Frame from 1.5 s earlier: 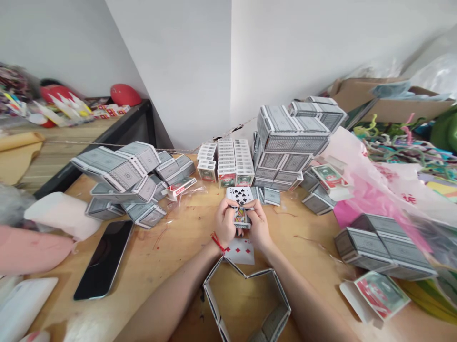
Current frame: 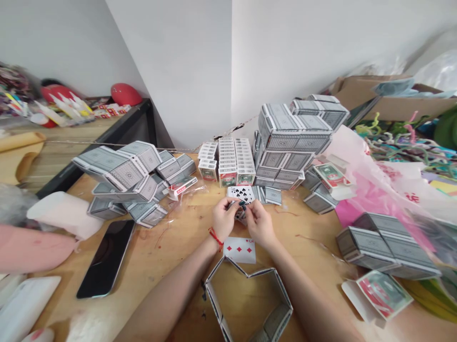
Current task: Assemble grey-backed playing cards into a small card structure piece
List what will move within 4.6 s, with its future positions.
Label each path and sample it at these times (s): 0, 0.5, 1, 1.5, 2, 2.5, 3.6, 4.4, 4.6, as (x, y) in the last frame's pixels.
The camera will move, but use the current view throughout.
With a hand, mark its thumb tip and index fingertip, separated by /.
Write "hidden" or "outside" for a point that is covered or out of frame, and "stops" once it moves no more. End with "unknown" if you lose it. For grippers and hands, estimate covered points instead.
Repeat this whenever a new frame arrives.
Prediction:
left hand: (240, 202)/(240, 203) (237, 201)/(240, 200) (243, 207)/(247, 204) (239, 204)/(244, 204) (236, 204)/(240, 208) (233, 200)/(237, 204) (240, 208)/(241, 195) (242, 207)/(248, 203) (243, 209)/(250, 202)
right hand: (245, 209)/(248, 215) (249, 206)/(248, 208) (250, 210)/(250, 199) (248, 209)/(246, 204) (243, 210)/(241, 210) (245, 215)/(238, 209) (255, 205)/(250, 205) (258, 204)/(250, 205) (260, 204)/(252, 204)

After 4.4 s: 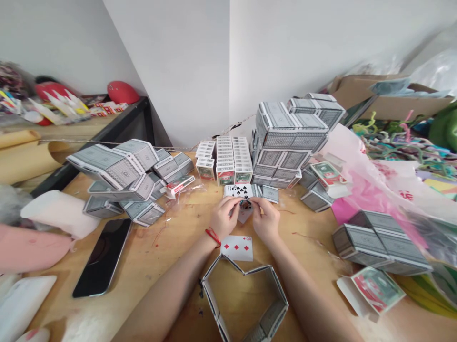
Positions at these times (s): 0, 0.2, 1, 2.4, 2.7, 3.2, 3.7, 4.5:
left hand: (239, 206)/(245, 201) (240, 208)/(247, 201) (235, 204)/(238, 205) (233, 201)/(233, 192) (234, 199)/(234, 194) (239, 201)/(247, 203) (238, 205)/(246, 206) (238, 205)/(234, 204)
right hand: (255, 203)/(247, 203) (256, 203)/(249, 202) (245, 209)/(241, 208) (248, 203)/(244, 199) (247, 202)/(244, 198) (251, 200)/(249, 199) (260, 196)/(257, 197) (253, 198)/(250, 203)

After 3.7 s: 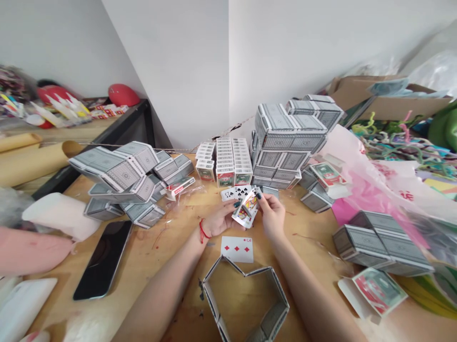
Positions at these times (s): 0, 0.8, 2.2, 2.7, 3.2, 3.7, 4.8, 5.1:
folded grey-backed face card: (247, 208) (237, 201) (245, 209) (246, 210) (247, 213) stops
ten of spades card: (236, 193) (236, 193) (236, 193) (236, 193) (236, 193) (245, 194) (252, 202) (252, 202)
left hand: (238, 206)/(246, 207) (239, 207)/(235, 206) (244, 222)/(243, 218) (245, 221)/(246, 213) (247, 223)/(246, 216) (247, 225)/(243, 221) (244, 225)/(242, 221) (245, 222)/(244, 216)
right hand: (260, 197)/(258, 198) (253, 199)/(250, 204) (247, 203)/(247, 195) (246, 205)/(244, 198) (245, 205)/(242, 205) (245, 206)/(244, 212) (244, 207)/(239, 210) (241, 206)/(240, 211)

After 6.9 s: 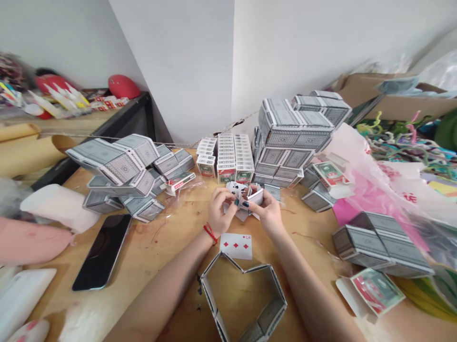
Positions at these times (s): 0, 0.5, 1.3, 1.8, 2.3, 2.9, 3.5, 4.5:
left hand: (237, 203)/(236, 202) (241, 202)/(242, 202) (245, 213)/(244, 192) (241, 206)/(240, 188) (238, 205)/(240, 189) (236, 204)/(242, 190) (236, 203)/(241, 189) (240, 206)/(244, 190)
right hand: (247, 204)/(250, 188) (241, 213)/(246, 191) (251, 204)/(253, 184) (252, 199)/(248, 185) (247, 200)/(239, 196) (249, 200)/(242, 196) (246, 205)/(245, 192) (245, 204)/(242, 196)

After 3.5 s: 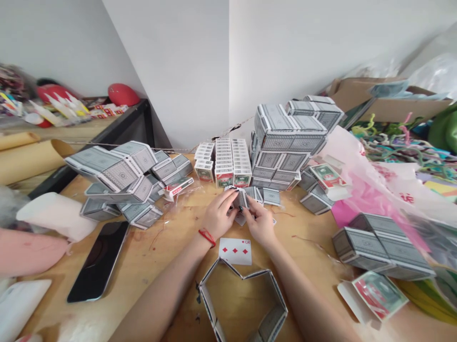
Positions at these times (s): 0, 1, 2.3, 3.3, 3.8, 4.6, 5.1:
folded grey-backed face card: (241, 199) (242, 200) (230, 208) (230, 199) (226, 197) (228, 199) (229, 204)
left hand: (235, 208)/(239, 193) (239, 210)/(242, 194) (223, 196)/(222, 211) (223, 194)/(225, 201) (221, 192)/(221, 199) (222, 192)/(224, 197) (225, 195)/(228, 194)
right hand: (244, 210)/(243, 196) (244, 209)/(241, 200) (232, 215)/(239, 220) (256, 220)/(260, 220) (248, 209)/(254, 203) (246, 213)/(242, 196) (246, 216)/(244, 195)

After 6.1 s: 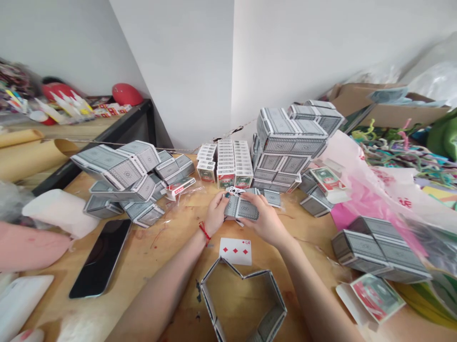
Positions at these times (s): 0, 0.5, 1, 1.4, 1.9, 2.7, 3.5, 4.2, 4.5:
folded grey-backed face card: (232, 206) (233, 208) (235, 208) (236, 208) (235, 209) (234, 204) (231, 202) (228, 199) (226, 199)
grey-backed black-suit card: (248, 210) (247, 211) (247, 211) (246, 211) (246, 212) (247, 205) (244, 200) (241, 197) (240, 196)
small folded grey card piece: (273, 198) (273, 198) (273, 198) (273, 198) (273, 198) (271, 198) (262, 195) (260, 198) (260, 199)
left hand: (230, 197)/(232, 196) (232, 199)/(235, 199) (232, 198)/(235, 199) (232, 199)/(236, 200) (233, 199)/(236, 200) (228, 196)/(231, 196) (225, 195)/(228, 193) (220, 194)/(225, 193) (218, 192)/(223, 193)
right hand: (243, 218)/(242, 196) (240, 220)/(241, 196) (240, 221)/(239, 197) (240, 221)/(238, 198) (241, 221)/(238, 200) (274, 207)/(272, 194) (263, 204)/(266, 190) (257, 202)/(261, 196) (257, 202)/(260, 197)

